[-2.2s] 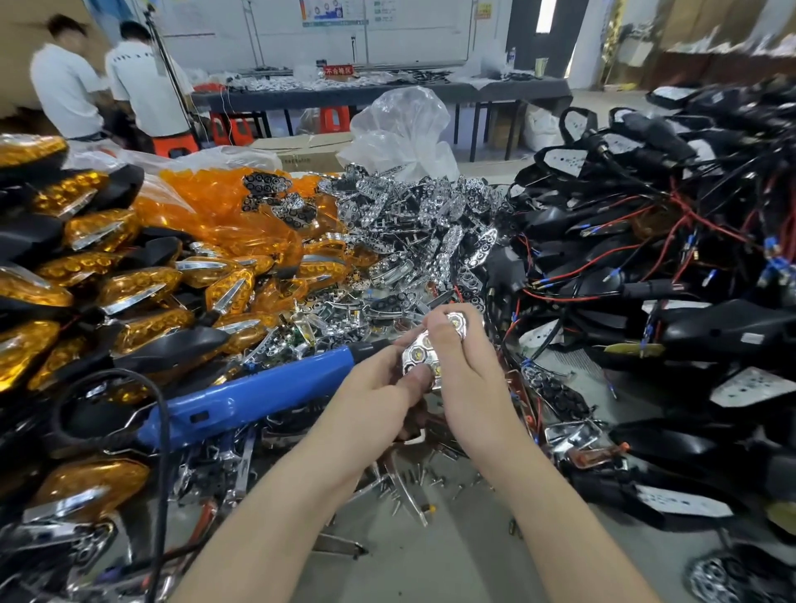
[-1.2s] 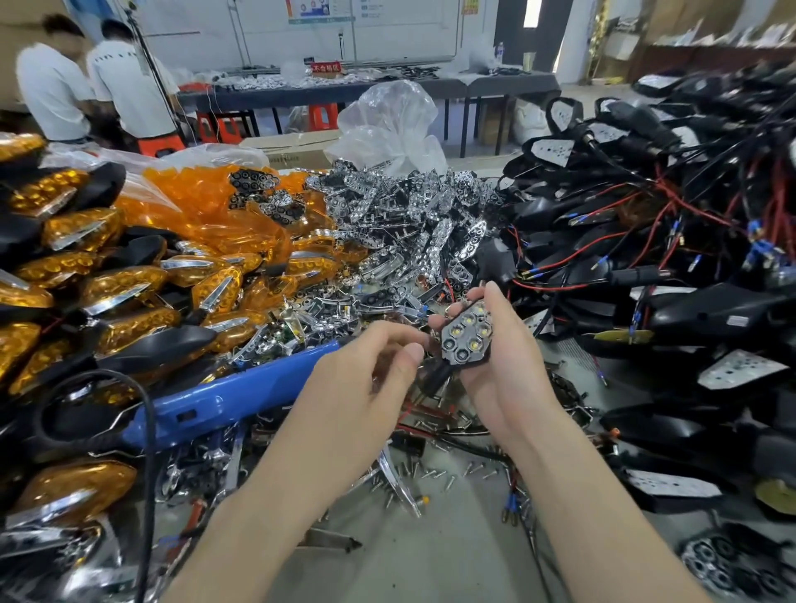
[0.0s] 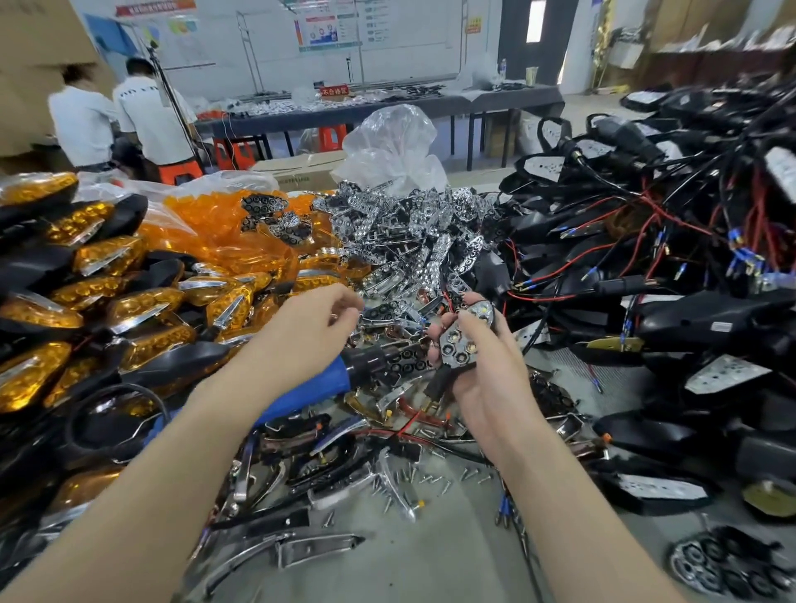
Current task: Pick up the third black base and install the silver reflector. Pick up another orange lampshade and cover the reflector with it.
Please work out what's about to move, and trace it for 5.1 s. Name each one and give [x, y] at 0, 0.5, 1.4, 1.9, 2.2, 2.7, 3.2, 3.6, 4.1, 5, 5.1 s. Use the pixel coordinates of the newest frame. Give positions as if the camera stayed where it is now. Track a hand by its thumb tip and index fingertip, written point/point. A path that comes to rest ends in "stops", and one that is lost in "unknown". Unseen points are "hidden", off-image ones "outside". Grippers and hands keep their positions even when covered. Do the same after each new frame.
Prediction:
black lamp base with wires: [459, 351] [460, 357] [456, 351] [451, 344] [447, 345] [448, 356] [448, 355] [461, 349] [458, 337] [447, 346] [441, 346]
silver reflector: [463, 339] [464, 345] [460, 341] [451, 334] [448, 334] [450, 345] [450, 343] [464, 338] [460, 327] [449, 336] [443, 335]
orange lampshade: hidden hidden hidden hidden hidden hidden hidden [350, 263] [344, 247] [408, 324] [402, 322]
chrome trim strip: hidden hidden [394, 285] [363, 281] [341, 281] [352, 303] [363, 323] [365, 332] hidden hidden hidden
left hand: [356, 309]/[366, 301] [412, 318]/[398, 326] [401, 292]/[385, 294] [364, 284]/[362, 292] [345, 284]/[340, 306] [402, 343]/[394, 355] [353, 293]/[358, 297] [356, 268]/[353, 261] [345, 220]/[350, 232] [411, 344]/[401, 286] [403, 337]/[391, 276]
right hand: [454, 313]/[456, 295] [457, 319]/[459, 304] [455, 314]/[455, 297] [465, 300]/[442, 298] [475, 297]/[434, 298] [452, 308]/[442, 306] [459, 301]/[443, 305] [479, 296]/[458, 308] [471, 293]/[452, 294] [425, 307]/[435, 293] [430, 302]/[431, 290]

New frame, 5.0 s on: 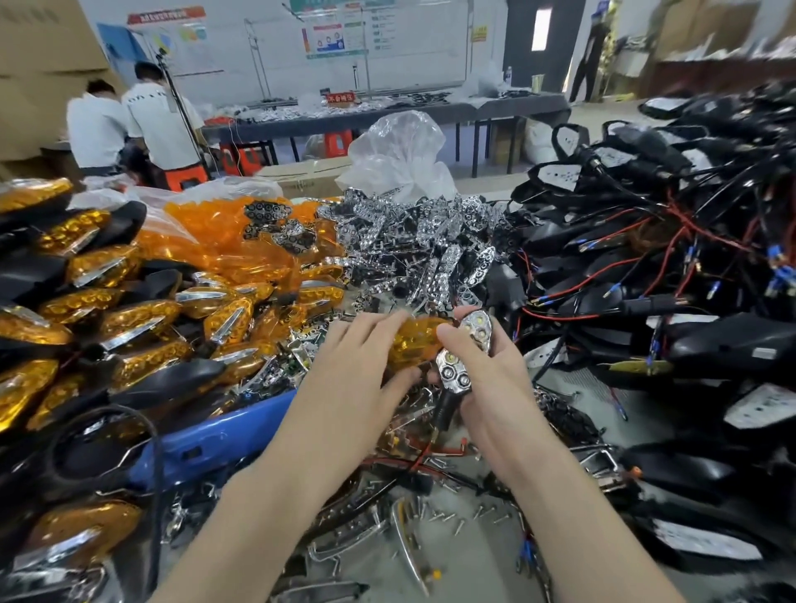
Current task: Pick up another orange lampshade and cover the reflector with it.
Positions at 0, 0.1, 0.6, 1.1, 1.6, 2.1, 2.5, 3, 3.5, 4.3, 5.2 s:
black lamp base with wires: [458, 368] [451, 367] [460, 354] [459, 349] [455, 349] [455, 349] [461, 354] [460, 353] [459, 353] [455, 369] [454, 358]
silver reflector: [460, 357] [453, 356] [458, 344] [455, 340] [453, 340] [451, 341] [453, 335] hidden hidden hidden hidden
orange lampshade: [415, 342] [408, 341] [398, 367] [409, 368] [407, 368] [410, 358] [427, 351] [433, 347] [456, 340] [461, 349] [460, 339]
left hand: [418, 364]/[408, 301] [410, 357]/[398, 291] [442, 394]/[420, 344] [451, 398]/[427, 345] [451, 399]/[428, 342] [455, 393]/[442, 334] [457, 388]/[448, 334] [461, 381]/[444, 325] [454, 361]/[458, 323] [451, 343]/[473, 378] [448, 340]/[469, 351]
right hand: [434, 325]/[445, 310] [440, 319]/[440, 307] [443, 350]/[444, 303] [439, 356]/[439, 306] [439, 346]/[438, 305] [442, 338]/[439, 304] [442, 341]/[433, 308] [441, 313]/[424, 305] [447, 311]/[448, 294] [458, 312]/[437, 324] [457, 302]/[441, 305]

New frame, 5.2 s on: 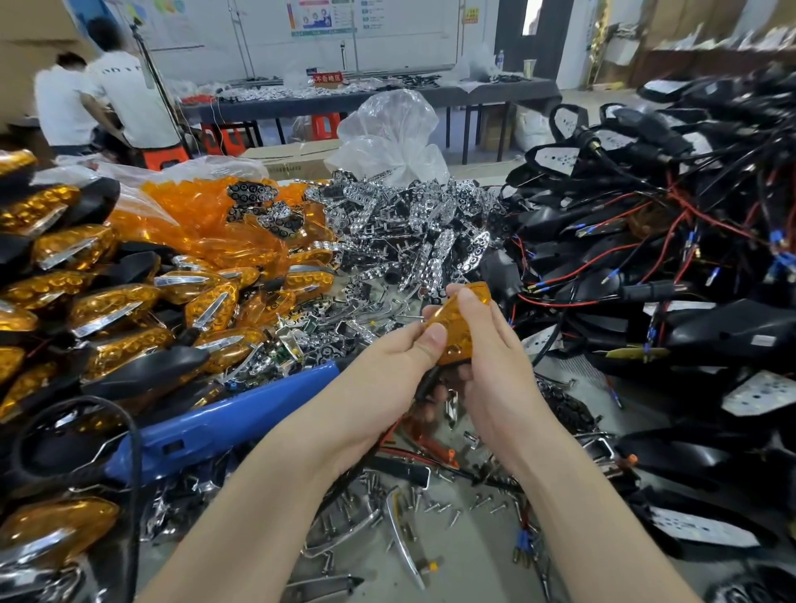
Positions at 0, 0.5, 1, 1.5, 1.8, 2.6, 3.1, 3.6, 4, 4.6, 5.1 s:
black lamp base with wires: [450, 346] [453, 311] [448, 319] [449, 349] [447, 353] [472, 365] [465, 363] [462, 361] [460, 362] [460, 360] [452, 364]
orange lampshade: [456, 326] [461, 320] [460, 325] [451, 340] [453, 348] [478, 352] [469, 351] [466, 350] [464, 351] [464, 349] [455, 353]
chrome trim strip with yellow tip: [403, 537] [403, 537] [403, 537] [403, 537] [403, 537] [403, 537] hidden hidden hidden hidden [361, 396]
left hand: [444, 327]/[466, 338] [458, 331]/[466, 291] [461, 323]/[470, 310] [464, 321]/[478, 292] [418, 375]/[421, 345] [412, 480]/[404, 447] [436, 461]/[423, 456] [448, 506]/[444, 472] [408, 524]/[407, 481] [375, 521]/[417, 487] [371, 417]/[383, 402]
right hand: [454, 287]/[437, 291] [497, 286]/[453, 287] [489, 287]/[455, 292] [481, 291]/[446, 319] [482, 296]/[446, 317] [507, 302]/[480, 315] [486, 299]/[472, 313] [484, 298]/[468, 315] [484, 300]/[464, 314] [483, 300]/[466, 314] [472, 299]/[450, 320]

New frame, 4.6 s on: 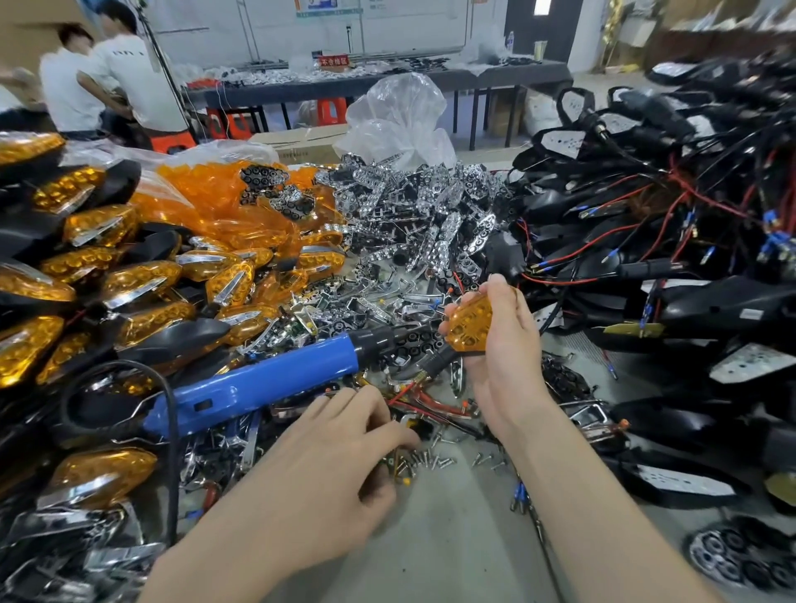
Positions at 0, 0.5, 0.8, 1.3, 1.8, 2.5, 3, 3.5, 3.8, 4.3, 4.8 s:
black lamp base with wires: [466, 333] [459, 337] [459, 338] [447, 343] [439, 347] [435, 344] [436, 345] [427, 347] [424, 347] [438, 350] [435, 349]
orange lampshade: [470, 323] [461, 327] [462, 328] [449, 334] [441, 337] [435, 334] [432, 336] [426, 340] [424, 340] [442, 338] [439, 335]
chrome trim strip with yellow tip: hidden [377, 358] [385, 319] [377, 332] [393, 329] [416, 322] [414, 321] [413, 321] [416, 325] [429, 334] [431, 329]
left hand: [388, 472]/[425, 446] [386, 376]/[397, 364] [380, 316]/[410, 315] [376, 326]/[403, 332] [394, 334]/[420, 323] [410, 336]/[415, 303] [407, 336]/[418, 310] [406, 339]/[415, 310] [413, 341]/[419, 309] [413, 350]/[425, 322] [425, 329]/[437, 326]
right hand: [489, 277]/[473, 290] [478, 276]/[457, 296] [478, 280]/[457, 291] [463, 284]/[443, 299] [460, 273]/[437, 300] [470, 274]/[425, 297] [458, 277]/[421, 302] [448, 281]/[414, 307] [420, 289]/[409, 306] [432, 300]/[436, 297] [430, 300]/[435, 293]

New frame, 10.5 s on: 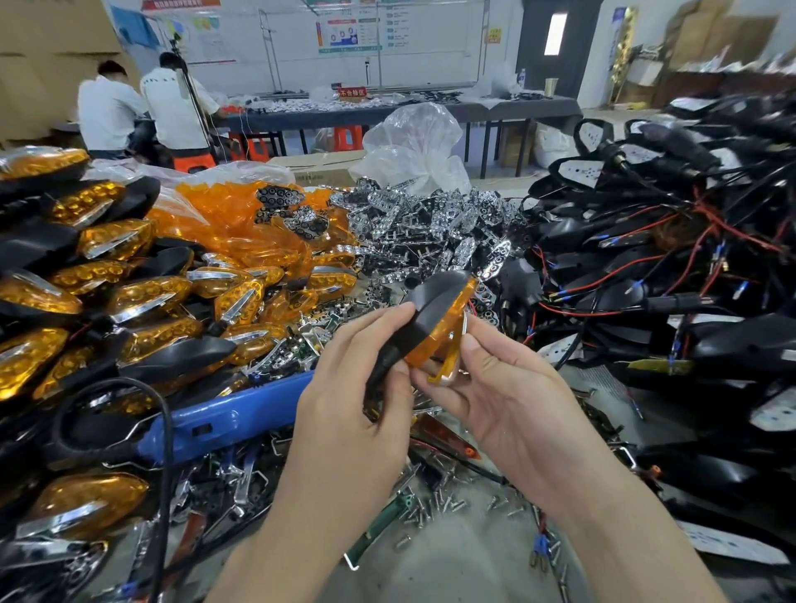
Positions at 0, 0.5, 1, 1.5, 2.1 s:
black lamp base with wires: [425, 318] [422, 326] [425, 329] [426, 343] [448, 384]
orange lampshade: [445, 323] [442, 330] [444, 329] [453, 331] [459, 362]
chrome trim strip with yellow tip: [461, 342] [448, 351] [447, 352] [452, 351] [436, 359]
left hand: [402, 356]/[406, 302] [410, 361]/[402, 306] [404, 377]/[417, 311] [447, 392]/[429, 315] [425, 367]/[452, 384]
right hand: [455, 341]/[417, 311] [443, 346]/[414, 316] [448, 345]/[418, 334] [461, 343]/[416, 330] [419, 336]/[417, 369]

